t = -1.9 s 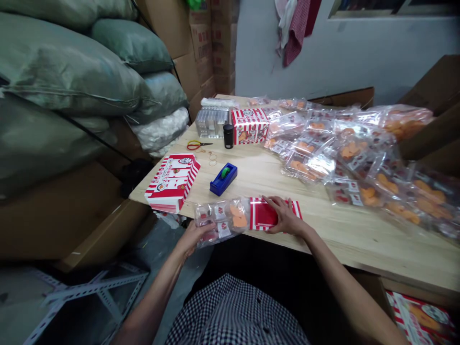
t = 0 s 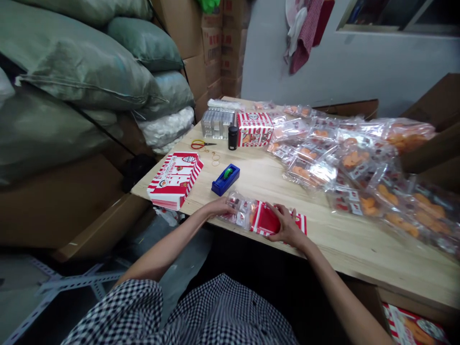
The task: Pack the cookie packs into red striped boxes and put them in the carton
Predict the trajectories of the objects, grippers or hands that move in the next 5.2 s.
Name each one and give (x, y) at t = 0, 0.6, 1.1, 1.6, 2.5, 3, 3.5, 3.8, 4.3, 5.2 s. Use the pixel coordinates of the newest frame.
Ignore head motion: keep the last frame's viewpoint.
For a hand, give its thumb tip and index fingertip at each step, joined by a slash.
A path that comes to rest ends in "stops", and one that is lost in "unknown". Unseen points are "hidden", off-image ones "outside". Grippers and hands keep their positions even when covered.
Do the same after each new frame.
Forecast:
clear plastic cookie pack: (241, 212) (247, 209) (250, 203) (250, 198) (281, 207) (288, 209) (279, 254) (273, 251) (278, 250) (274, 254)
red striped box: (278, 221) (281, 223) (281, 222) (277, 222) (278, 224) (287, 223) (270, 288) (267, 285) (270, 284) (267, 286)
left hand: (238, 214)/(238, 209) (248, 214)/(246, 208) (247, 195)/(246, 194) (245, 188)/(247, 187) (276, 209)/(284, 210) (286, 229)/(288, 212) (264, 243)/(267, 246) (263, 247)/(263, 244) (265, 238)/(269, 242) unknown
right hand: (268, 236)/(267, 204) (267, 236)/(268, 204) (264, 233)/(275, 200) (262, 235)/(274, 204) (262, 229)/(300, 210) (286, 231)/(326, 216) unknown

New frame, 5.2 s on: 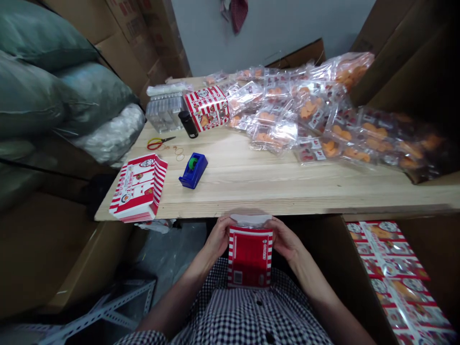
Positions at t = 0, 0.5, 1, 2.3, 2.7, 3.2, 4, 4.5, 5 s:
right hand: (263, 222)/(262, 220) (270, 226)/(264, 220) (270, 226)/(262, 219) (261, 218)/(258, 214) (255, 218)/(255, 213) (263, 225)/(256, 221) (261, 221)/(257, 219) (266, 234)/(256, 224) (258, 225)/(253, 220)

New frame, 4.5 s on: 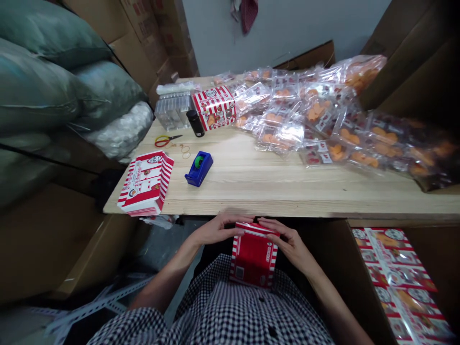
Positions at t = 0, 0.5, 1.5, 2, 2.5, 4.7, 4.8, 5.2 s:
red striped box: (254, 255) (253, 252) (260, 192) (259, 190) (265, 187) hidden hidden hidden
red striped box: (146, 180) (146, 180) (146, 180) (146, 180) (146, 180) (129, 157) (151, 145) (256, 209)
left hand: (244, 231)/(255, 221) (232, 209)/(236, 200) (188, 183)/(188, 186) (254, 182)/(250, 168) (263, 179)/(251, 165) (120, 186)/(121, 179) (133, 190)/(135, 180) (235, 217)/(235, 199)
right hand: (269, 233)/(260, 224) (262, 225)/(257, 220) (271, 190)/(267, 181) (269, 191)/(264, 185) (273, 189)/(267, 175) unknown

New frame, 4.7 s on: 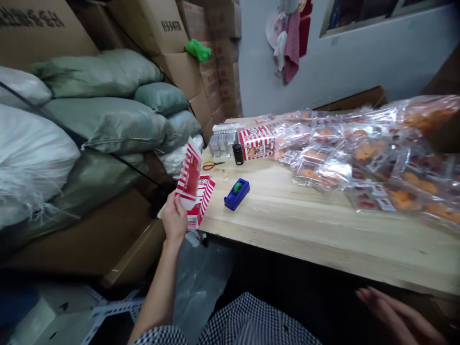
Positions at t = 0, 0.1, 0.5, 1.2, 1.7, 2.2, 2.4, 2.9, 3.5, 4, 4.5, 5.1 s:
red striped box: (189, 175) (207, 169) (296, 245) (303, 253) (291, 269) (298, 291) (298, 292) (293, 290) (296, 299) (297, 298) (297, 299) (298, 305)
left hand: (184, 197)/(184, 191) (195, 202)/(195, 194) (274, 247)/(273, 228) (298, 257)/(295, 244) (278, 233)/(272, 216) (278, 240)/(280, 247) (280, 244)/(282, 253) (284, 238)/(281, 231) (280, 245)/(286, 252) (294, 251)/(297, 250) (293, 250)/(298, 257) (278, 250)/(284, 239)

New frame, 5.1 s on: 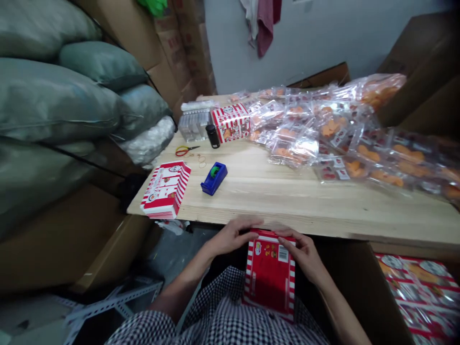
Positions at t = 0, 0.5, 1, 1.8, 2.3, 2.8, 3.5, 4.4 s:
red striped box: (270, 271) (290, 235) (286, 224) (279, 205) (271, 221) (255, 201) (259, 199) (255, 203)
clear plastic cookie pack: (341, 169) (341, 169) (341, 169) (341, 169) (341, 169) (341, 169) (379, 163) (194, 206)
left hand: (252, 228)/(258, 217) (208, 180)/(207, 184) (202, 191)/(201, 195) (274, 200)/(255, 181) (267, 204)/(267, 202) (270, 191)/(269, 185) (270, 191)/(274, 182) (178, 212)/(173, 206)
right hand: (282, 239)/(278, 237) (312, 216)/(312, 210) unknown

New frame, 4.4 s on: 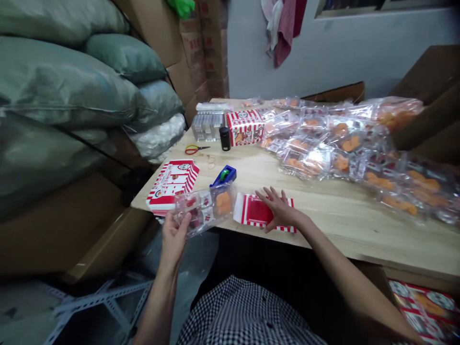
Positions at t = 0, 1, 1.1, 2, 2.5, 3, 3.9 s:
red striped box: (264, 212) (270, 219) (268, 219) (275, 208) (276, 270) (268, 270) (267, 273)
clear plastic cookie pack: (205, 208) (224, 217) (227, 216) (263, 197) (286, 243) (272, 251) (272, 253)
left hand: (190, 213)/(184, 205) (220, 214)/(222, 210) (229, 213)/(230, 208) (260, 209)/(259, 190) (267, 248)/(272, 234) (261, 246)/(266, 241) (257, 250)/(255, 248)
right hand: (265, 231)/(258, 193) (265, 237)/(256, 200) (263, 238)/(255, 201) (262, 223)/(289, 191) (315, 251)/(299, 234) (289, 252)/(280, 243) (297, 252)/(283, 251)

